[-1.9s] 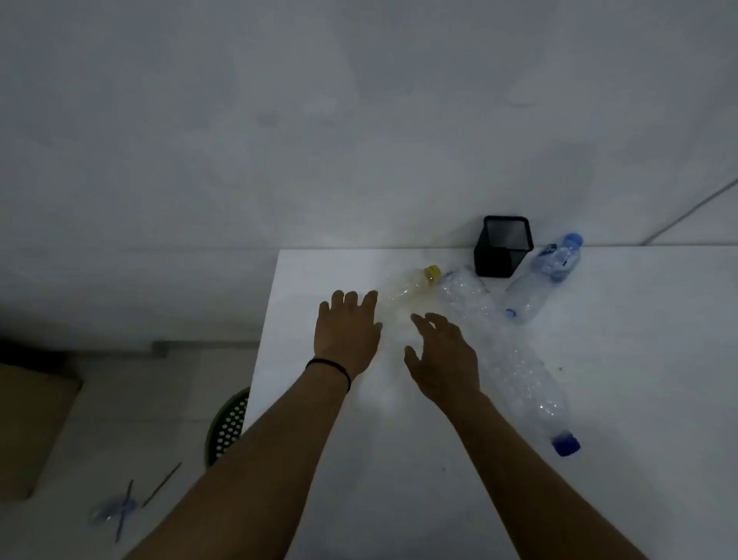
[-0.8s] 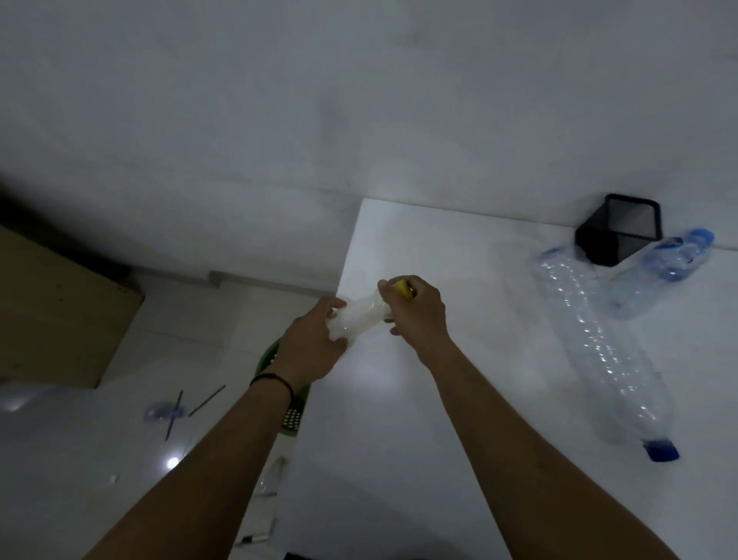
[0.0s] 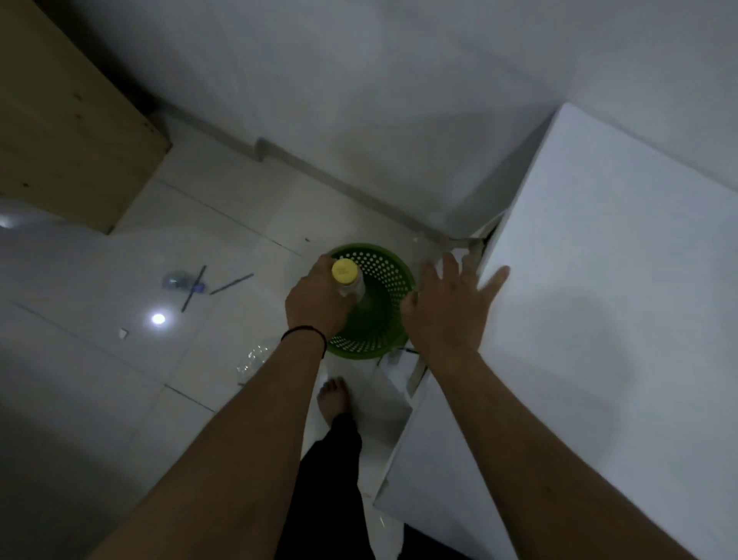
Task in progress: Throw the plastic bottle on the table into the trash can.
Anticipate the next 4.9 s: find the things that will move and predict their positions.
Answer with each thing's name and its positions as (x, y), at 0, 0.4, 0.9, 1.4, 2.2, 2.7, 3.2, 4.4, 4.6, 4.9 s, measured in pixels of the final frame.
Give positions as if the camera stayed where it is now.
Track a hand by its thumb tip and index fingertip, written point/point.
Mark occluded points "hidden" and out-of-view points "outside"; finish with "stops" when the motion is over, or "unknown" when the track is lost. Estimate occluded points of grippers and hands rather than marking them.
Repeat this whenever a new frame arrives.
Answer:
small bottle with yellow cap: (347, 281) (356, 297) hidden hidden hidden hidden hidden hidden hidden hidden
large clear bottle with dark blue cap: outside outside outside outside outside (445, 243) (361, 267) hidden hidden hidden
left hand: (358, 295)/(336, 272) (361, 307)/(343, 279) (421, 295)/(414, 285) outside outside (489, 259)/(474, 289) (339, 283)/(339, 306) (475, 293)/(464, 283) (623, 321)/(611, 305) outside
right hand: (417, 293)/(430, 279) (415, 294)/(429, 310) (460, 292)/(455, 295) outside outside (535, 309)/(542, 276) (383, 303)/(393, 284) (525, 288)/(521, 271) (673, 320)/(670, 300) outside

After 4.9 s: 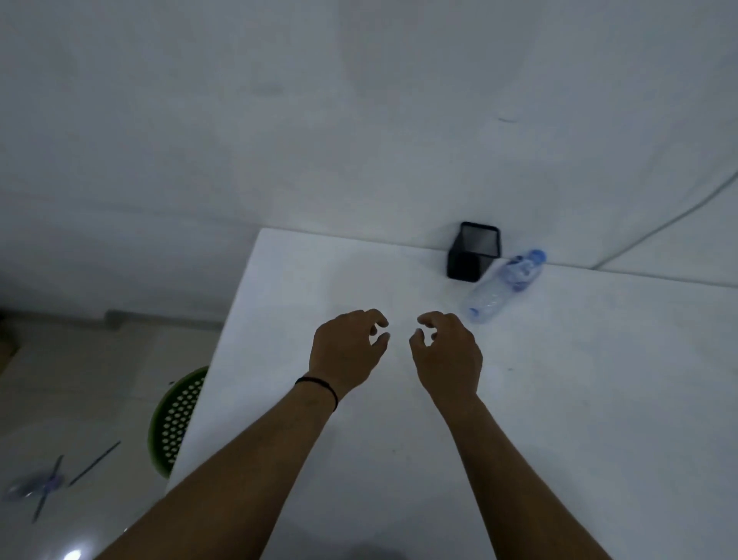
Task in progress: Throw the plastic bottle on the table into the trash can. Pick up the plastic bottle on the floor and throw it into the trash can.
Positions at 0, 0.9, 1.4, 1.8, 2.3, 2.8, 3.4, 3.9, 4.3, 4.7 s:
bottle with blue label and light blue cap: (505, 285) (510, 309) (334, 315) (117, 360) (88, 426) (138, 436) (81, 477) hidden hidden hidden
left hand: (386, 333)/(383, 324) (441, 321)/(434, 314) (330, 289)/(314, 291) (5, 344)/(21, 382) (50, 452)/(34, 451) (116, 450)/(115, 437) (57, 477)/(52, 474) outside outside outside
right hand: (421, 331)/(420, 320) (473, 327)/(491, 346) (343, 382)/(372, 343) (167, 388)/(176, 339) (132, 414)/(128, 426) (161, 424)/(158, 427) (86, 447)/(94, 439) outside outside outside

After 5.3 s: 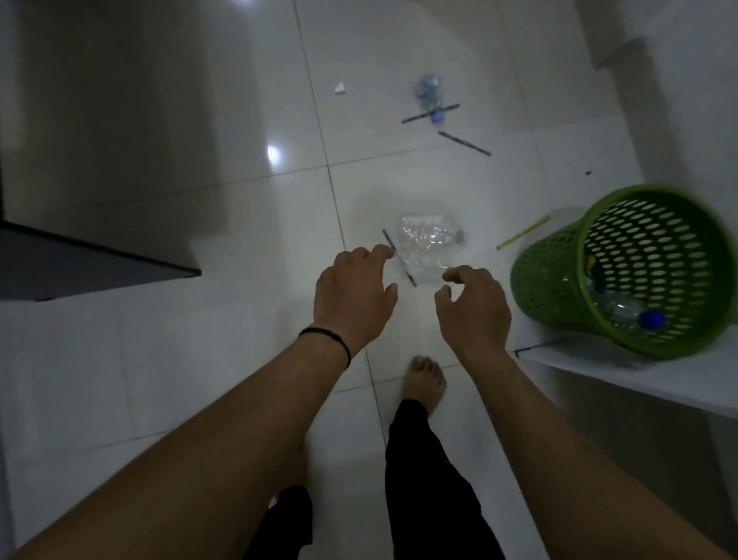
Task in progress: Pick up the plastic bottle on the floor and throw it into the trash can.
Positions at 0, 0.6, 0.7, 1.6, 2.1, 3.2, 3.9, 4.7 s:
clear bottle with green cap: (424, 270) (424, 270) (433, 270) (519, 226) (584, 266) hidden hidden hidden
wide clear plastic bottle: (429, 232) (429, 232) (429, 232) (429, 232) (429, 232) (457, 235) (503, 227) hidden
left hand: (397, 280)/(392, 249) (431, 278)/(434, 261) (435, 275)/(436, 261) (463, 245)/(463, 216) (472, 258)/(472, 240) (443, 256)/(451, 211) (485, 250)/(488, 203) (526, 269)/(528, 249)
right hand: (451, 287)/(449, 276) (466, 272)/(465, 266) (470, 268)/(468, 261) (517, 238)/(531, 229) (573, 265)/(596, 251) (486, 253)/(493, 233) (504, 246)/(520, 234) (552, 275)/(577, 262)

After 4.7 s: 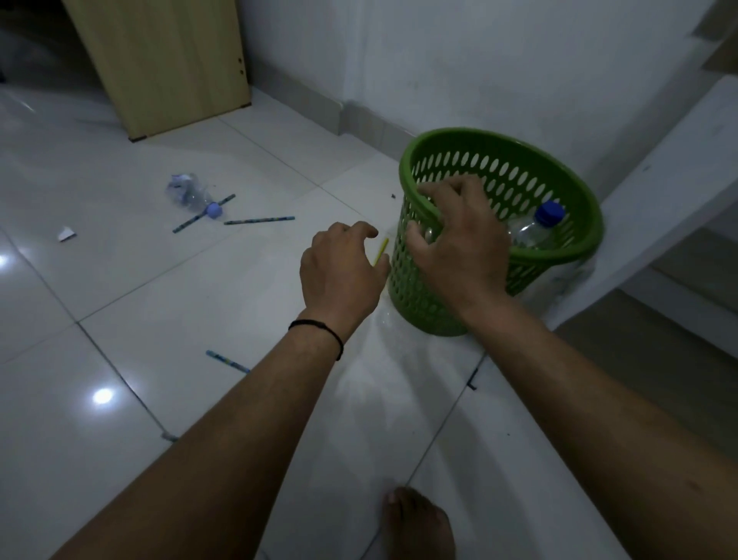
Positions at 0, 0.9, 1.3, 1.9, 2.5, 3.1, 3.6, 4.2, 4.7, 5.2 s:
crushed bottle with pale blue cap: (193, 195) (193, 195) (193, 195) (193, 195) (186, 192) (200, 186) (327, 209) hidden hidden hidden
left hand: (385, 251)/(370, 230) (163, 237)/(150, 232) (179, 218)/(170, 224) (210, 265)/(176, 248) (203, 274)/(181, 262) (192, 208)/(180, 196) (311, 197)/(306, 194) (401, 218)/(420, 183) (367, 243)/(368, 226) (248, 352)/(249, 338)
right hand: (412, 222)/(424, 189) (211, 224)/(224, 215) (226, 204)/(235, 204) (199, 213)/(212, 195) (200, 205)/(211, 193) (198, 196)/(211, 179) (312, 213)/(322, 184) (474, 206)/(490, 177) (409, 235)/(412, 223) (297, 321)/(295, 311)

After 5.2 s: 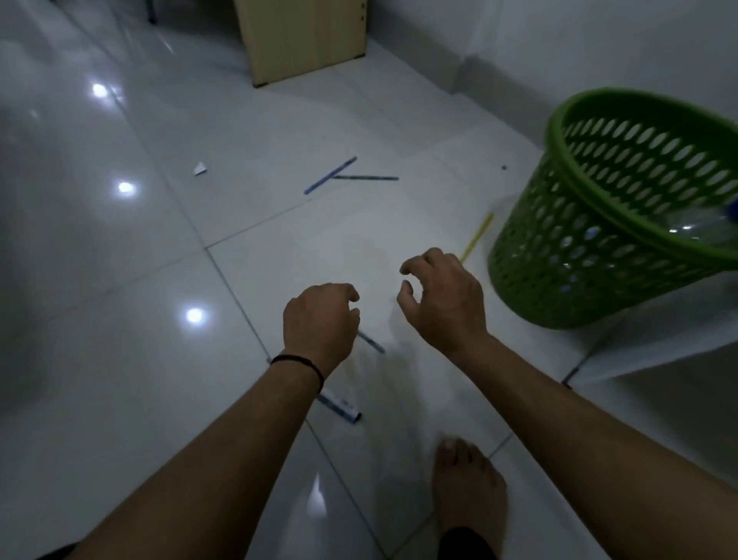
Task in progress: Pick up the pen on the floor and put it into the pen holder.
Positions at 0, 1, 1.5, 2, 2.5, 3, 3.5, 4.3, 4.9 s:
blue patterned pencil: (362, 336) (341, 322) (337, 313) (333, 306) (360, 289) (385, 261) (342, 263) (267, 255) (299, 191)
blue patterned pencil: (323, 400) (314, 389) (315, 351) (336, 312) (357, 292) (390, 264) (338, 266) (269, 258) (301, 195)
yellow pencil: (476, 238) (476, 238) (476, 238) (476, 238) (476, 238) (449, 239) (373, 259) (275, 256) (295, 192)
left hand: (354, 304)/(355, 291) (312, 374)/(302, 394) (314, 338)/(317, 350) (338, 302)/(339, 305) (365, 278)/(374, 280) (400, 258)/(404, 276) (357, 254)/(363, 273) (274, 248)/(288, 260) (301, 195)/(298, 206)
right hand: (407, 283)/(406, 273) (366, 335)/(361, 335) (356, 341)/(351, 334) (351, 337)/(348, 329) (416, 282)/(424, 265) (455, 264)/(456, 261) (393, 294)/(389, 283) (342, 263)/(342, 257) (355, 202)/(362, 174)

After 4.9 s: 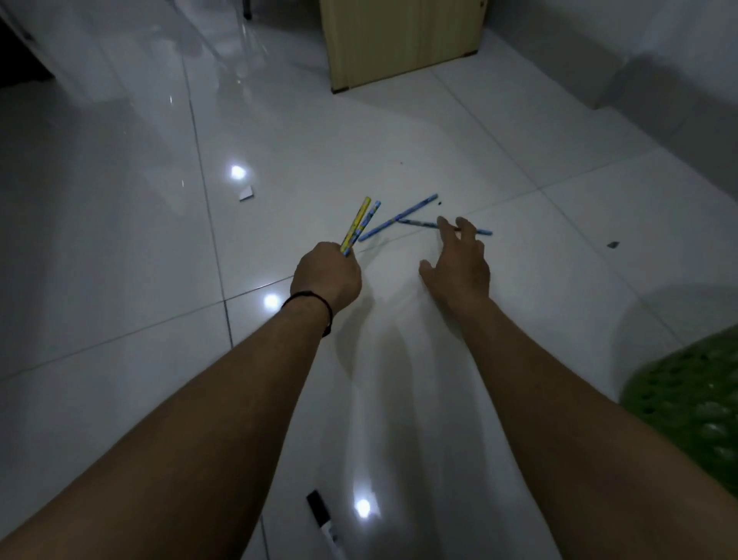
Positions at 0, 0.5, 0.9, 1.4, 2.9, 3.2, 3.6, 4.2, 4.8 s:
blue patterned pencil: (354, 236) (383, 223) (390, 226) (336, 260) (285, 515) (262, 522) (248, 513) (215, 522) (163, 528)
blue patterned pencil: (357, 238) (388, 230) (395, 228) (342, 265) (286, 534) (266, 534) (247, 523) (212, 532) (173, 532)
yellow pencil: (351, 234) (388, 223) (395, 223) (337, 255) (271, 546) (249, 559) (233, 551) outside outside
blue patterned pencil: (399, 217) (410, 211) (405, 218) (338, 257) (328, 465) (290, 488) (265, 491) (227, 503) (180, 508)
blue patterned pencil: (445, 226) (437, 248) (442, 250) (440, 246) (266, 543) (260, 527) (248, 516) (213, 528) (176, 529)
white marker with black cap: (331, 536) (331, 536) (331, 536) (331, 536) (331, 536) (331, 536) (331, 536) (331, 536) (298, 493)
left hand: (350, 251)/(345, 263) (365, 246)/(367, 225) (372, 235)/(368, 230) (338, 274)/(338, 302) (337, 512)/(294, 555) (323, 538)/(283, 551) (303, 528)/(259, 548) (275, 507)/(229, 534) (224, 448)/(243, 479)
right hand: (425, 263)/(443, 224) (448, 256)/(450, 254) (450, 260)/(453, 256) (452, 255)/(455, 257) (408, 398)/(412, 365) (308, 417)/(310, 414) (306, 441)/(286, 438) (321, 551)/(356, 539) (273, 535)/(282, 540)

